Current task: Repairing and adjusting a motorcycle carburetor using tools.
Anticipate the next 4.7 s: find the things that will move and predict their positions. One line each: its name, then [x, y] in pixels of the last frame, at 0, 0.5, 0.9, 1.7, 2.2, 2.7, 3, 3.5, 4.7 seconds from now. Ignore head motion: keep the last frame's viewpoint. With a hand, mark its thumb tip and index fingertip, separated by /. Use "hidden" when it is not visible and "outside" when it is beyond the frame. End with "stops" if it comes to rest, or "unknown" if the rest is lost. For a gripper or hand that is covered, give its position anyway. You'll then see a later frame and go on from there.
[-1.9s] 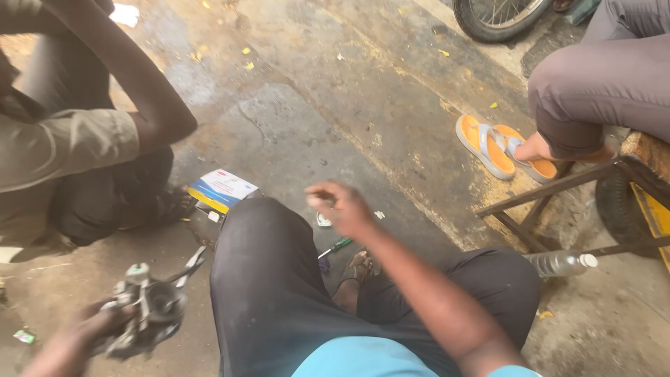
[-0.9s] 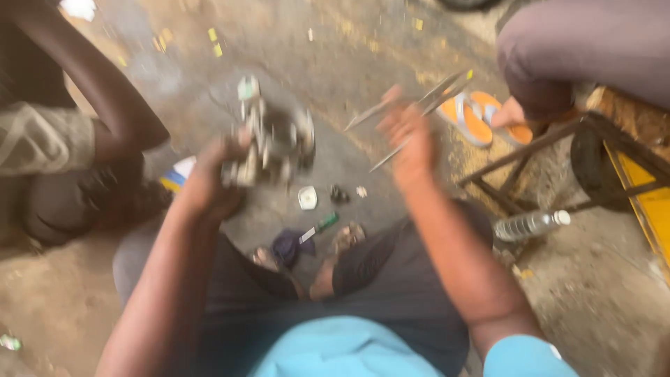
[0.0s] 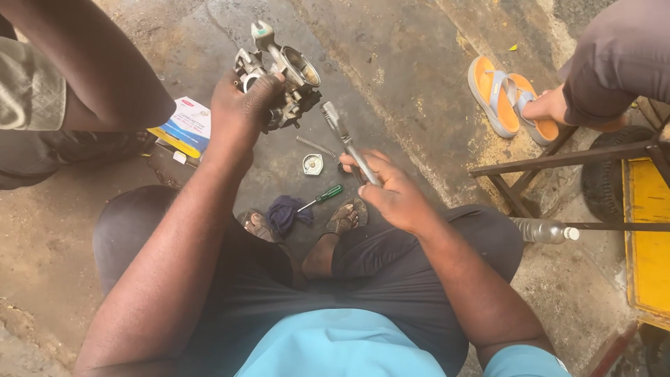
metal motorcycle carburetor: [281, 82] [291, 86] [303, 93] [310, 102] [286, 95] [266, 82] [271, 78] [290, 87] [308, 100]
silver pliers: [350, 147] [348, 149] [351, 149] [353, 157] [342, 164] [324, 166] [283, 208] [288, 217] [288, 217]
left hand: [275, 79]/[269, 75] [305, 100]/[268, 77] [322, 117]/[279, 78] [324, 127]/[290, 85] [296, 106]/[267, 78] [250, 77]/[256, 79] [268, 81]/[267, 83] [288, 87]/[280, 82] [308, 98]/[293, 92]
right hand: [364, 191]/[343, 159] [359, 193]/[343, 161] [359, 191]/[345, 166] [359, 193]/[345, 170] [359, 204]/[341, 175] [322, 197]/[317, 176] [294, 223]/[297, 214] [348, 91]/[344, 95] [335, 121]/[338, 125]

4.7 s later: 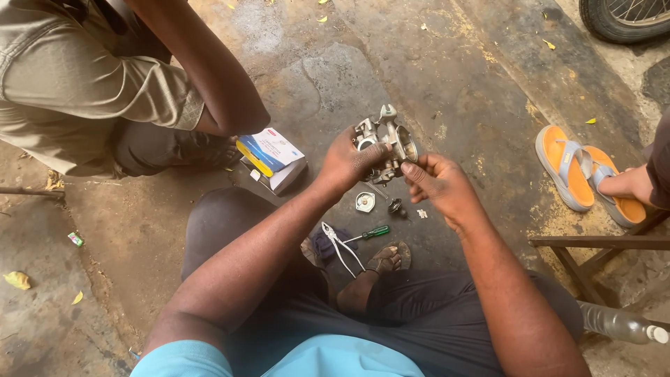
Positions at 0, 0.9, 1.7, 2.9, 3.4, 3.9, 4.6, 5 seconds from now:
metal motorcycle carburetor: [385, 147] [386, 149] [381, 147] [381, 144] [384, 144] [381, 144] [361, 130] [364, 129]
left hand: [386, 145]/[373, 138] [384, 151]/[374, 137] [376, 145]/[372, 136] [375, 143]/[374, 134] [373, 145]/[376, 130] [370, 146]/[372, 128] [350, 125]/[354, 122] [351, 125]/[355, 119]
right hand: [405, 169]/[407, 173] [402, 176]/[407, 184] [406, 173]/[405, 172] [409, 173]/[408, 167] [430, 179]/[421, 162] [417, 176]/[412, 165] [379, 212]/[376, 213] [377, 203]/[375, 201]

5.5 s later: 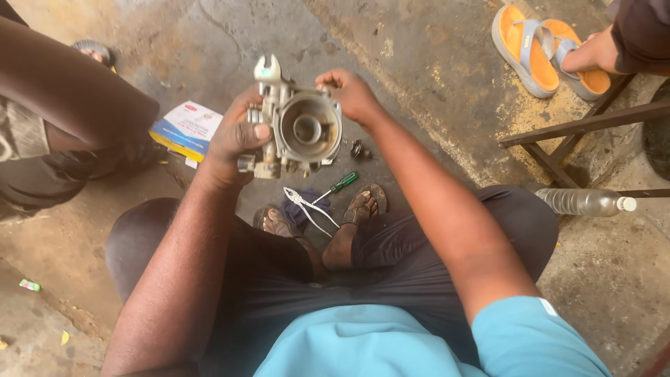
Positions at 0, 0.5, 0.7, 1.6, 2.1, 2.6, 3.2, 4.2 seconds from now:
metal motorcycle carburetor: [295, 126] [312, 113] [331, 113] [333, 98] [336, 109] [317, 98] [292, 99] [250, 106]
left hand: [266, 130]/[291, 92] [326, 124]/[282, 85] [336, 130]/[302, 86] [353, 133]/[310, 97] [354, 137]/[312, 107] [330, 113]/[297, 87] [243, 84]/[291, 78] [171, 91]/[223, 71]
right hand: [317, 96]/[319, 89] [349, 95]/[312, 105] [352, 105]/[312, 104] [360, 103]/[326, 92] [364, 108]/[331, 97] [368, 96]/[336, 88] [318, 122]/[325, 104] [321, 177]/[318, 174]

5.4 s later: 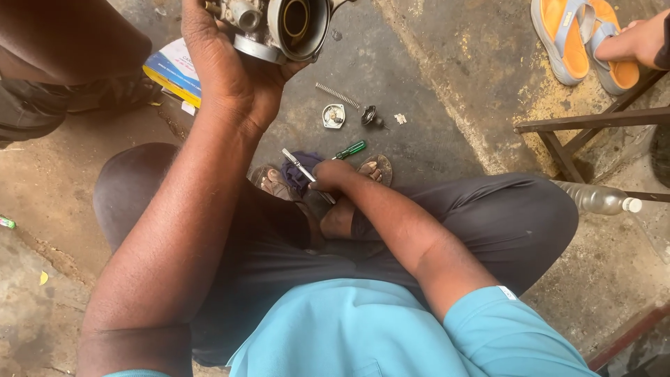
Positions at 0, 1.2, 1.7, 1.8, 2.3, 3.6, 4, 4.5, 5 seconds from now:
metal motorcycle carburetor: [277, 26] outside outside [351, 14] [336, 42] [273, 1] outside outside outside
green-handled screwdriver: [343, 154] hidden [461, 32] [456, 33] [422, 54] [347, 98] [342, 102] [345, 101] [355, 95]
left hand: outside outside [311, 29]/outside [332, 53]/outside [305, 28]/[333, 23] outside outside outside outside
right hand: [312, 189]/[320, 183] [340, 144]/[342, 137] [422, 42]/[410, 29] [414, 44]/[405, 19] [378, 61]/[376, 29] [371, 99]/[397, 87] [369, 105]/[389, 98] [365, 107]/[382, 97] [377, 94]/[399, 79]

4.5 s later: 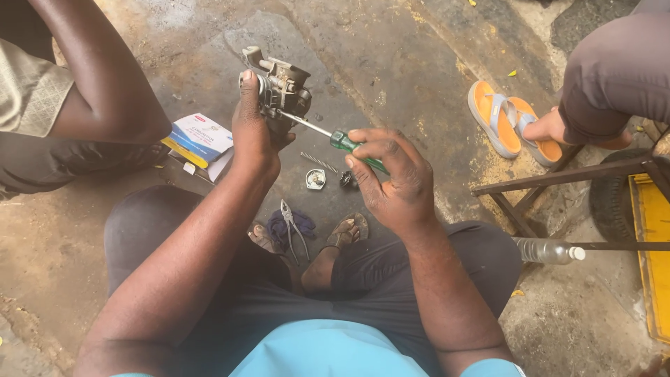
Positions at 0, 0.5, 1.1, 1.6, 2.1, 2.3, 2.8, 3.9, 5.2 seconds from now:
left hand: [247, 76]/[275, 85] [247, 77]/[270, 86] [250, 78]/[271, 86] [250, 80]/[271, 89] [254, 81]/[278, 93] [252, 83]/[281, 89] [256, 82]/[282, 90] [258, 81]/[284, 95] [261, 83]/[286, 95]
right hand: [349, 158]/[360, 151] [357, 152]/[372, 144] [349, 160]/[360, 144] [346, 160]/[363, 144] [351, 155]/[375, 144] [350, 157]/[364, 150] [354, 157]/[369, 143] [368, 150]/[383, 128] [365, 150]/[376, 145]

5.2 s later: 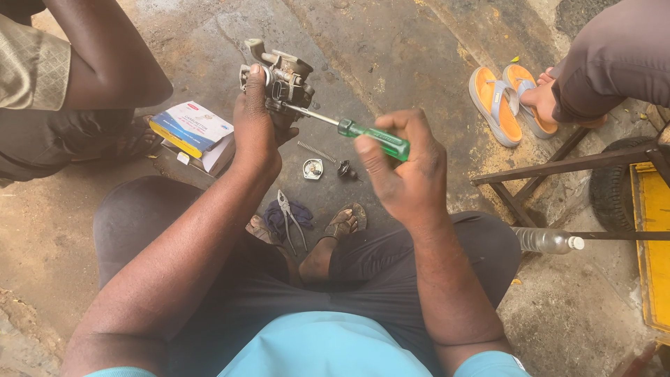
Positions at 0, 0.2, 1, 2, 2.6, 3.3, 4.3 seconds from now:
metal motorcycle carburetor: [281, 83] [280, 83] [279, 83] [259, 65] [266, 74] [266, 68] [270, 80]
green-handled screwdriver: [348, 128] [345, 129] [341, 132] [316, 140] [317, 144] [324, 155] [343, 129]
left hand: [255, 69]/[281, 83] [255, 71]/[279, 85] [251, 69]/[276, 82] [248, 58]/[247, 68] [261, 65]/[248, 73] [260, 65]/[249, 71] [250, 64]/[265, 80]
right hand: [365, 139]/[376, 134] [358, 146]/[367, 138] [349, 152]/[356, 143] [323, 163]/[316, 135] [315, 159]/[312, 128] [323, 167]/[313, 134] [359, 148]/[346, 118]

